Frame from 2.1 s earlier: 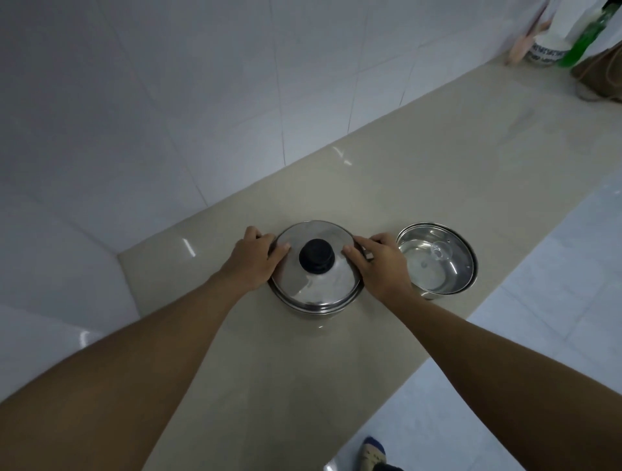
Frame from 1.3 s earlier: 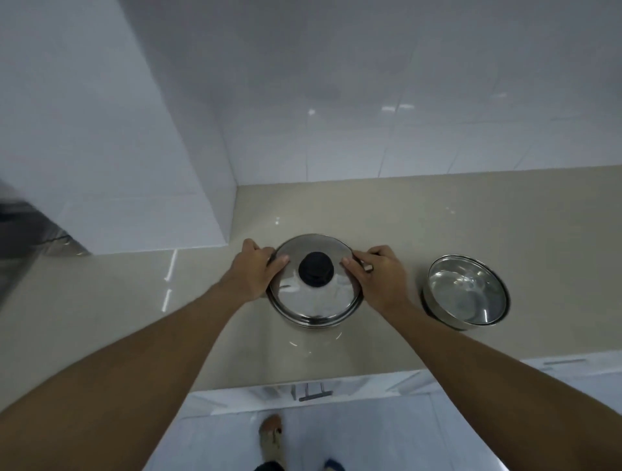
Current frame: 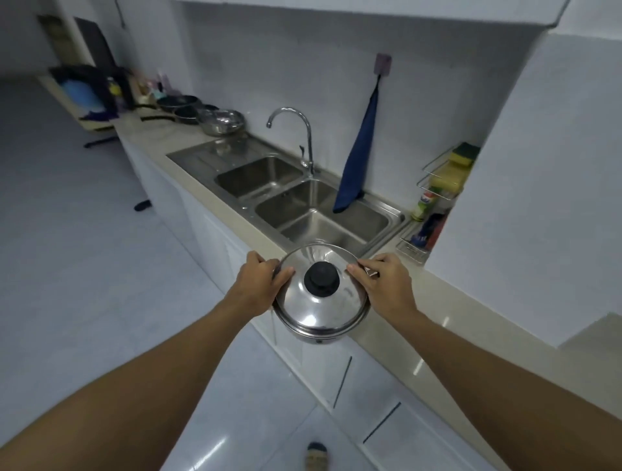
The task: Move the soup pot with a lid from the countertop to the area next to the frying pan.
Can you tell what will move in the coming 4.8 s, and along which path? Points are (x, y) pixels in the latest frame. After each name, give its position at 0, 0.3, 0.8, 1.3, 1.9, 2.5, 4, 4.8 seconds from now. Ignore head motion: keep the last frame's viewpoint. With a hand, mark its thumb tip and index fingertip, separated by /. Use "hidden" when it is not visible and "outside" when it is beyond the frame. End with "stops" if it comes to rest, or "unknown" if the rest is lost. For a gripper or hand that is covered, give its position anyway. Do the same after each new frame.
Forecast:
steel soup pot with black-knobbed lid: (322, 292) (259, 245) (190, 203) (130, 165) (101, 137) (85, 115) (126, 97) (133, 97)
left hand: (291, 267)/(281, 272) (231, 228)/(226, 239) (163, 193)/(161, 205) (107, 155)/(109, 167) (83, 128)/(85, 138) (71, 109)/(73, 119) (126, 94)/(126, 100) (136, 96)/(144, 99)
right hand: (350, 267)/(357, 262) (282, 224)/(288, 221) (209, 186)/(215, 185) (152, 154)/(159, 155) (120, 127)/(125, 129) (103, 110)/(109, 112) (142, 98)/(149, 102) (144, 96)/(156, 102)

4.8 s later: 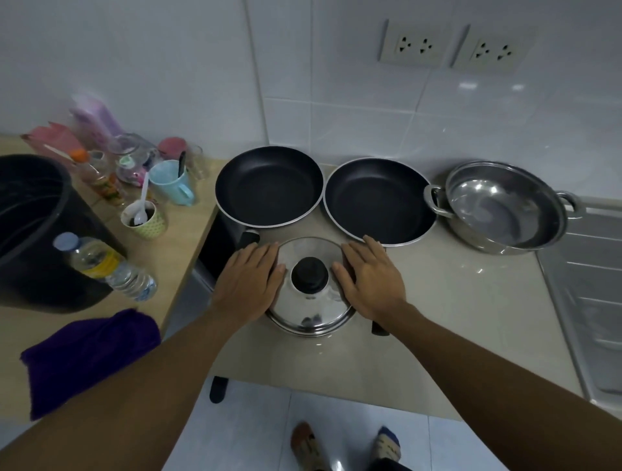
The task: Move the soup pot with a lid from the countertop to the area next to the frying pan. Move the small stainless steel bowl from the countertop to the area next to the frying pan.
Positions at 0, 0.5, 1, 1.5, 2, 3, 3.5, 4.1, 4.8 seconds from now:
steel soup pot with black-knobbed lid: (309, 286) (311, 250) (311, 240) (312, 242) (312, 242) hidden hidden hidden hidden
left hand: (279, 266)/(270, 250) (285, 229)/(279, 215) (286, 220)/(281, 210) (291, 207)/(290, 191) (459, 235)/(441, 215) outside outside outside outside
right hand: (338, 261)/(346, 247) (337, 231)/(349, 220) (337, 223)/(349, 213) (350, 218)/(361, 204) (514, 261)/(507, 251) outside outside unknown

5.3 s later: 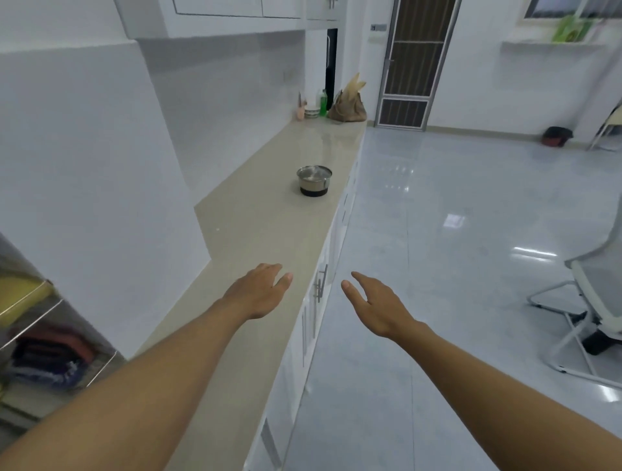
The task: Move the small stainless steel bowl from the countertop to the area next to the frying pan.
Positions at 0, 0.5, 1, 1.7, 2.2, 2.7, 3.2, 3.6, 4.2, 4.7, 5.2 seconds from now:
small stainless steel bowl: (314, 180) (314, 180) (314, 180) (314, 180) (315, 179) (312, 180) (292, 173) (276, 185) (243, 254) (164, 420) outside
left hand: (289, 274)/(279, 264) (325, 213)/(312, 211) (319, 171)/(312, 177) (310, 160)/(306, 165) (305, 171)/(299, 169) (303, 171)/(299, 168) (282, 165)/(276, 160) (266, 175)/(258, 171) (232, 246)/(213, 243) (143, 432)/(106, 446) outside
right hand: (346, 283)/(354, 272) (362, 218)/(364, 217) (355, 177)/(358, 180) (333, 161)/(332, 165) (318, 167)/(315, 165) (314, 166)/(312, 165) (292, 159)/(288, 157) (273, 168)/(267, 166) (230, 229)/(218, 228) (130, 392)/(105, 401) outside

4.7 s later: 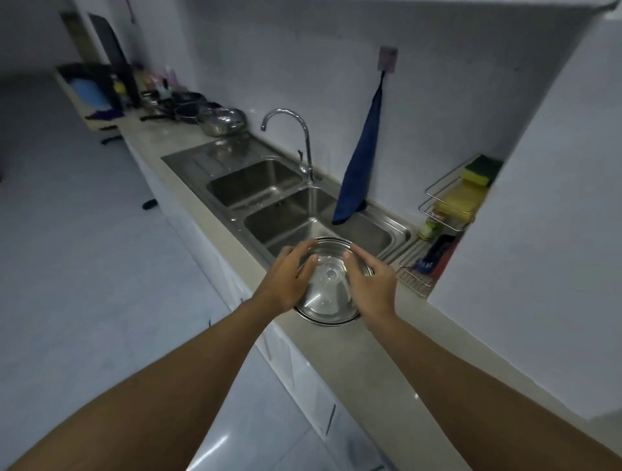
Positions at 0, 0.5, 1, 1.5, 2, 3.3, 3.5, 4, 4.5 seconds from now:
small stainless steel bowl: (330, 281) (232, 238) (158, 201) (145, 165) (134, 144) (155, 113) (161, 118) (169, 126) (176, 122)
left hand: (315, 256)/(319, 242) (210, 215)/(215, 207) (129, 176)/(137, 169) (121, 143)/(127, 139) (115, 125)/(119, 122) (147, 98)/(152, 97) (153, 104)/(159, 104) (166, 113)/(173, 113) (173, 110)/(182, 109)
right hand: (347, 254)/(349, 244) (239, 211)/(240, 204) (161, 174)/(165, 170) (147, 143)/(149, 141) (134, 123)/(134, 119) (158, 98)/(163, 98) (165, 104)/(169, 104) (175, 116)/(180, 116) (182, 111)/(195, 110)

